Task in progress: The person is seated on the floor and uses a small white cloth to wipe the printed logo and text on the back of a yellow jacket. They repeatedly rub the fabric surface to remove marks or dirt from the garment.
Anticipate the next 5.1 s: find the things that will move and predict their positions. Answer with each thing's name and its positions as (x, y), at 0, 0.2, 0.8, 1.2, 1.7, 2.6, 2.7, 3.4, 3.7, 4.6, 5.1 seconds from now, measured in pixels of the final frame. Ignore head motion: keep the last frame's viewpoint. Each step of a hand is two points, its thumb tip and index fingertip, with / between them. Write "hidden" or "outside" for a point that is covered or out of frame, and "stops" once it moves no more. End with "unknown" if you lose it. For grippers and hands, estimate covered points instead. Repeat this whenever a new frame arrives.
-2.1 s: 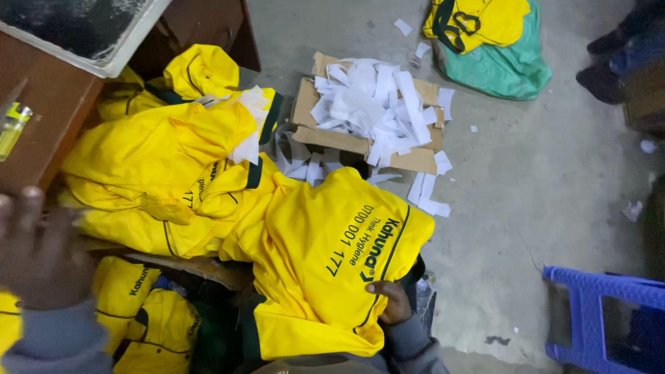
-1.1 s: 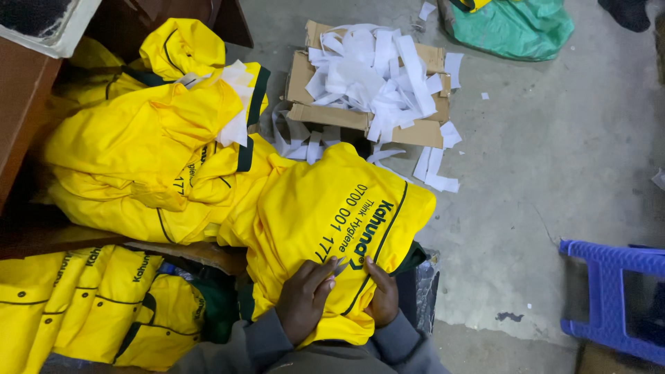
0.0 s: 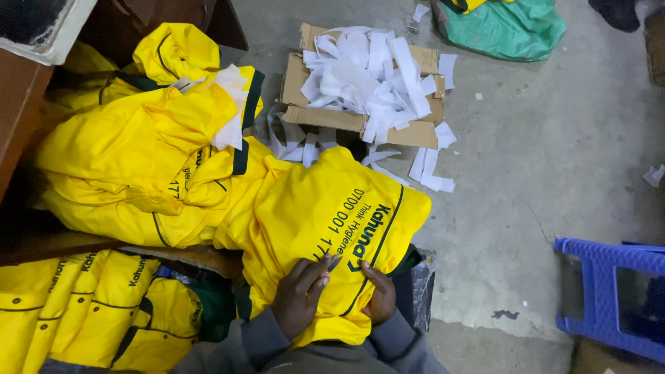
small pink-handled thread cutter: (332, 264) (333, 261) (347, 262) (351, 262) (346, 256) (350, 268) (349, 267) (361, 239) (351, 230) (323, 244) (324, 236)
left hand: (326, 282)/(332, 261) (327, 279)/(333, 258) (344, 279)/(349, 259) (347, 283)/(354, 260) (340, 276)/(352, 257) (343, 285)/(356, 267) (339, 286)/(349, 265) (351, 247)/(363, 235) (343, 239)/(354, 225) (319, 250)/(325, 236) (318, 247)/(323, 232)
right hand: (367, 268)/(355, 250) (365, 266)/(354, 248) (384, 260)/(370, 233) (380, 260)/(369, 234) (376, 260)/(364, 238) (381, 260)/(370, 235) (379, 260)/(371, 235) (368, 269)/(366, 244) (372, 270)/(368, 244) (381, 272)/(367, 252) (376, 275)/(365, 248)

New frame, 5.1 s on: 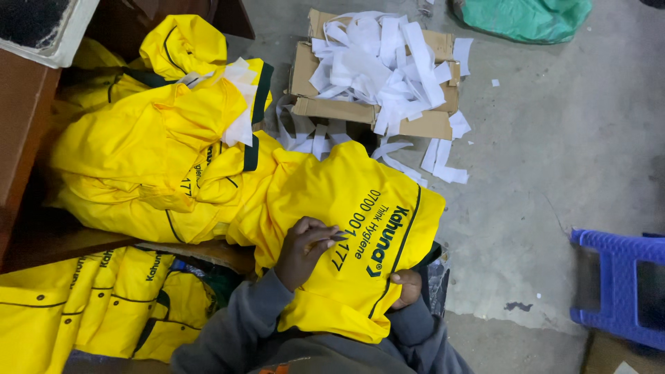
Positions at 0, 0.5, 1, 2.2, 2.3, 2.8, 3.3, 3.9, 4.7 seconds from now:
small pink-handled thread cutter: (339, 236) (337, 245) (337, 257) (328, 265) (327, 266) (328, 266) (330, 264) (329, 261) (342, 252)
left hand: (332, 247)/(337, 232) (334, 254)/(339, 238) (332, 265)/(339, 252) (324, 277)/(330, 261) (322, 278)/(329, 261) (324, 278)/(329, 261) (326, 273)/(333, 264) (325, 274)/(329, 256) (337, 264)/(345, 250)

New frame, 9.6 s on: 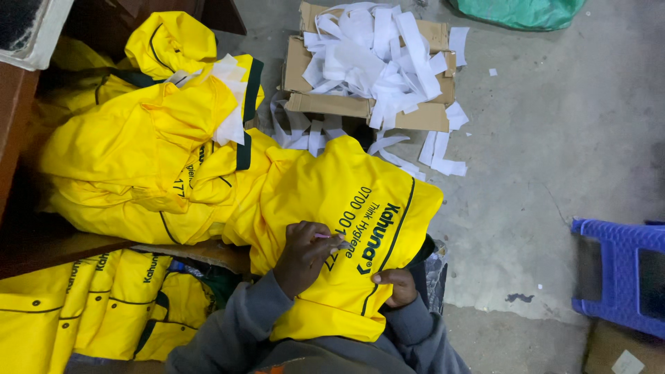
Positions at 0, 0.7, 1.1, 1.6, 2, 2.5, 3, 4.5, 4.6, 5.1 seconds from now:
small pink-handled thread cutter: (337, 241) (336, 233) (335, 233) (335, 229) (359, 280) (353, 284) (338, 217) (337, 208) stops
left hand: (337, 252)/(344, 245) (331, 245)/(337, 229) (332, 244)/(339, 230) (330, 241)/(337, 228) (357, 292)/(368, 277) (354, 291)/(362, 287) (331, 230)/(342, 216) (334, 219)/(342, 207) (334, 218)/(343, 208) (338, 218)/(345, 213)
right hand: (374, 275)/(368, 249) (378, 281)/(365, 254) (376, 282)/(366, 253) (373, 287)/(363, 255) (384, 258)/(372, 238) (377, 239)/(368, 215) (382, 247)/(380, 214) (376, 252)/(378, 222) (376, 252)/(379, 223) (382, 252)/(381, 219)

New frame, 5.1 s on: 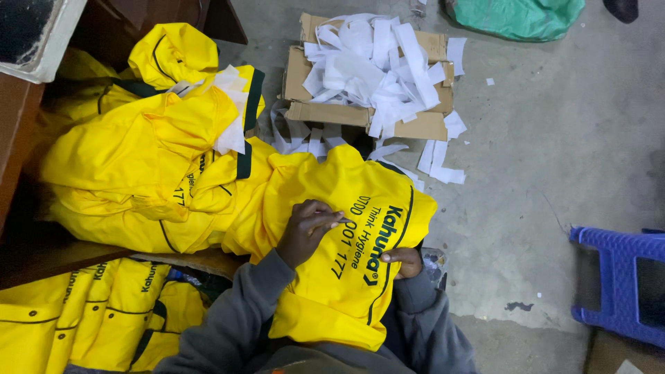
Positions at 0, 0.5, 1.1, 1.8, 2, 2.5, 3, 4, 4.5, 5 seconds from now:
small pink-handled thread cutter: (339, 218) (339, 214) (341, 213) (347, 224) (350, 223) (347, 219) (343, 212) (348, 231) stops
left hand: (337, 227)/(344, 222) (337, 222)/(344, 214) (336, 222)/(346, 215) (345, 234)/(355, 223) (345, 232)/(355, 221) (342, 227)/(352, 219) (338, 221)/(347, 209) (344, 243)/(353, 231) stops
right hand: (381, 260)/(380, 228) (378, 258)/(379, 225) (376, 257)/(381, 224) (372, 250)/(379, 219) stops

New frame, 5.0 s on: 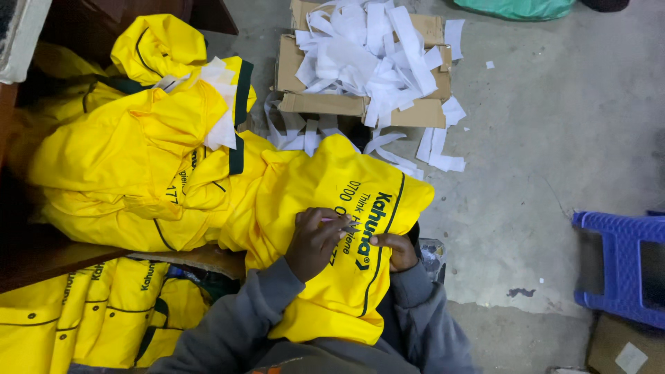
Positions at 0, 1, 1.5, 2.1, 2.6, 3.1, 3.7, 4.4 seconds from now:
small pink-handled thread cutter: (345, 224) (362, 217) (363, 218) (362, 219) (358, 227) (359, 302) (358, 271) (349, 207)
left hand: (343, 237)/(352, 225) (357, 229)/(367, 214) (358, 228)/(369, 216) (356, 228)/(367, 218) (350, 238)/(362, 226) (359, 328)/(379, 319) (366, 290)/(383, 274) (350, 223)/(362, 203)
right hand: (370, 245)/(370, 211) (387, 219)/(385, 200) (385, 221)/(385, 199) (382, 223)/(387, 198) (390, 220)/(385, 200) (393, 221)/(369, 204) (383, 241)/(378, 215) (391, 239)/(383, 210)

